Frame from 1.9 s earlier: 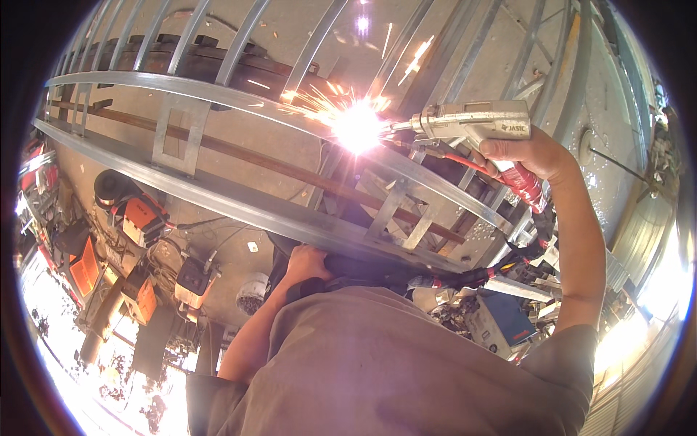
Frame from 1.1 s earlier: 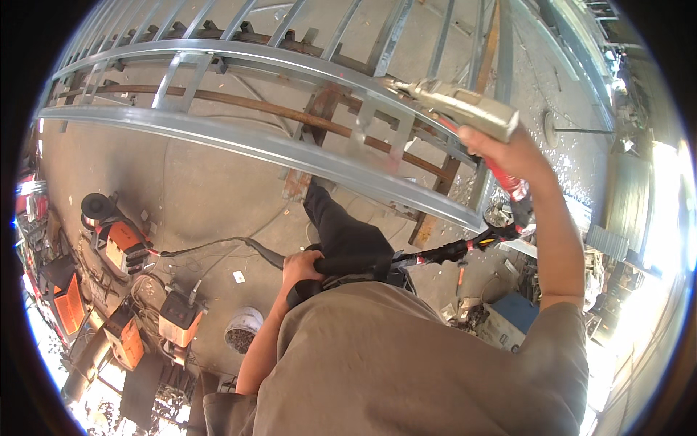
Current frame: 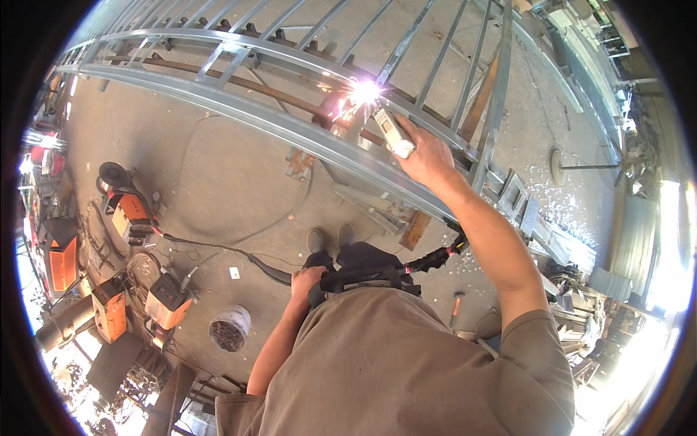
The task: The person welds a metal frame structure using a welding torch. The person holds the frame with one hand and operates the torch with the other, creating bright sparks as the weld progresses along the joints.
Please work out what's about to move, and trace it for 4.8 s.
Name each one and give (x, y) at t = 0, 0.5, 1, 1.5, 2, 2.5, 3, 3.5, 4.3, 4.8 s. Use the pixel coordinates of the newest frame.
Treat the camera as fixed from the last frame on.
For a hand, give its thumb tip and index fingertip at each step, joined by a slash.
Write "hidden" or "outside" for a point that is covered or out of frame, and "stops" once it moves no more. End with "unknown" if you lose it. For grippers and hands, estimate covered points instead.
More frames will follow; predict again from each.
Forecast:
silver laser welding torch: (394, 133) (398, 133) (413, 144) (427, 156) (427, 156) (429, 155) (457, 153) (413, 125) stops
black sleeved torch cable: (351, 278) (352, 278) (353, 279) (354, 286) (352, 286) (351, 288) (357, 283) (363, 291) (366, 285) (368, 282)
left hand: (326, 281)/(324, 275) (324, 283)/(325, 275) (327, 283)/(327, 275) (327, 288)/(328, 278) (328, 287)/(327, 280) (328, 288)/(327, 282) (332, 287)/(333, 275) (333, 290)/(336, 285) (341, 290)/(342, 280) (341, 285)/(343, 278)
right hand: (394, 148)/(399, 116) (395, 146)/(403, 115) (410, 161)/(417, 128) (423, 171)/(435, 143) (422, 170)/(435, 142) (424, 170)/(438, 141) (447, 166)/(450, 153) (416, 133)/(404, 139) stops

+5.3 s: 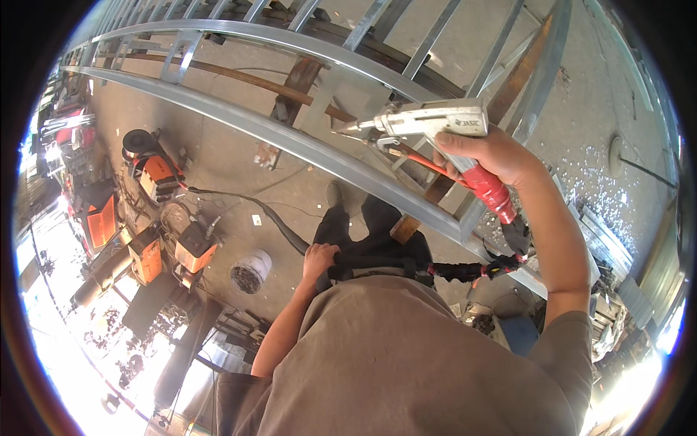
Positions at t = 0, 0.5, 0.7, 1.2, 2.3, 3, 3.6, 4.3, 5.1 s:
silver laser welding torch: (436, 122) (437, 140) (438, 140) (438, 140) (493, 116) (443, 25) (443, 31) (451, 36) (485, 48)
black sleeved torch cable: (362, 261) (365, 261) (367, 261) (369, 260) (372, 256) (382, 245) stops
left hand: (334, 260)/(337, 253) (340, 260)/(341, 252) (341, 261)/(342, 252) (342, 263)/(342, 251) (343, 253)/(345, 245) (357, 242)/(354, 235) (356, 241)/(357, 229) (367, 242)/(360, 209) (357, 234)/(360, 210)
right hand: (433, 140)/(422, 137) (436, 161)/(426, 152) (435, 161)/(425, 151) (436, 162)/(425, 154) (491, 135)/(476, 122) (442, 30)/(439, 42) (441, 35)/(438, 52) (449, 45)/(445, 57) (487, 59)/(477, 69)

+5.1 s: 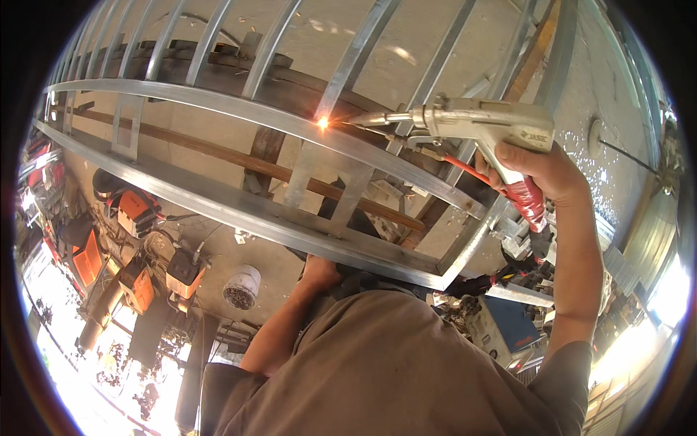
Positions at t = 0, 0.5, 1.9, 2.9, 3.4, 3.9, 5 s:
silver laser welding torch: (488, 124) (505, 163) (506, 156) (544, 182) (541, 197) stops
black sleeved torch cable: (365, 279) (364, 280) (369, 281) (370, 284) (375, 284) (380, 284) (381, 283)
left hand: (345, 271)/(344, 245) (345, 272)/(342, 246) (362, 277)/(354, 246) (365, 282)/(362, 251) (367, 288)/(357, 263) (362, 293)/(354, 273) (362, 292)/(354, 274)
right hand: (491, 149)/(474, 145) (504, 191)/(488, 172) (508, 184)/(492, 162) (548, 210)/(535, 189) (541, 222)/(530, 205) (540, 218)/(529, 195) (542, 222)/(534, 206)

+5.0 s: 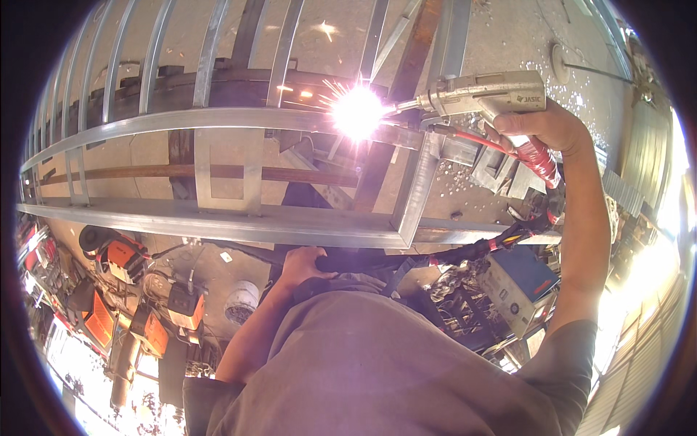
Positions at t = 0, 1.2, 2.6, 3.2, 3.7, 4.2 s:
silver laser welding torch: (488, 96) (436, 241) (389, 216) (388, 222) (386, 226) (384, 230)
black sleeved torch cable: (353, 261) (383, 287) (335, 282) (329, 284) (325, 286) (322, 286)
left hand: (334, 275)/(322, 258) (225, 230)/(220, 225) (228, 225)/(216, 209) stops
right hand: (496, 127)/(483, 115) (409, 253)/(454, 219) (362, 222)/(413, 207) (358, 227)/(413, 212) (357, 231)/(412, 215) (355, 237)/(403, 223)

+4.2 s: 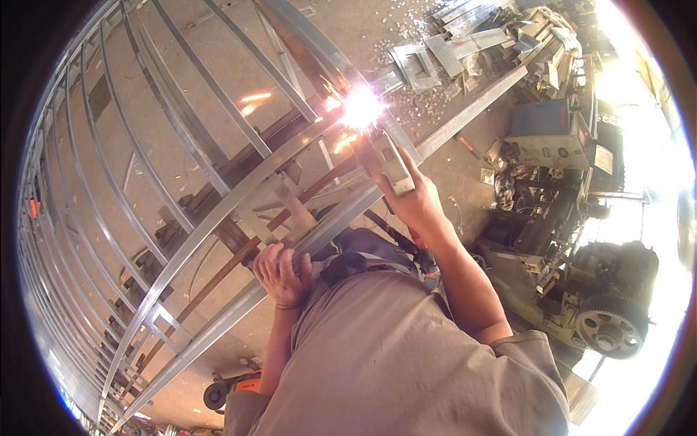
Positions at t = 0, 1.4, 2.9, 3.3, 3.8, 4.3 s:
silver laser welding torch: (391, 161) (424, 130) (424, 132) (427, 134) (429, 137) (431, 140)
black sleeved torch cable: (393, 231) (424, 204) stops
left hand: (304, 257)/(291, 250) (288, 248)/(270, 245) stops
right hand: (380, 181)/(397, 148) (417, 149)/(419, 124) (416, 149)/(419, 124) (418, 151)/(419, 127) (420, 156)/(421, 131) (422, 158)/(424, 133)

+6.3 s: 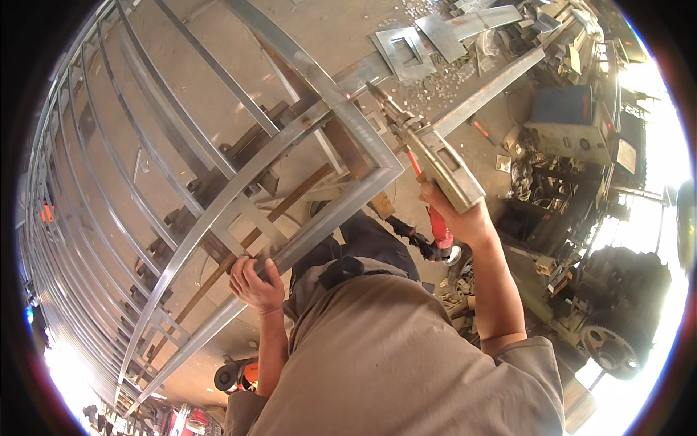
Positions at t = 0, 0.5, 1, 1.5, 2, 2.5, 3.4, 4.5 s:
silver laser welding torch: (440, 161) (564, 167) (629, 154) (469, 155) (467, 148) (467, 153) (472, 153) (479, 152)
black sleeved torch cable: (403, 229) (396, 251) (442, 246) (471, 246) stops
left hand: (267, 259)/(253, 259) (349, 253)/(338, 232) (424, 259)/(417, 246) (467, 260)/(453, 248) stops
right hand: (419, 185)/(423, 164) (565, 226)/(524, 171) (650, 160)/(609, 122) (472, 178)/(462, 161) (468, 172)/(461, 161) (467, 178)/(459, 162) (472, 180)/(459, 157) (479, 180)/(472, 165)

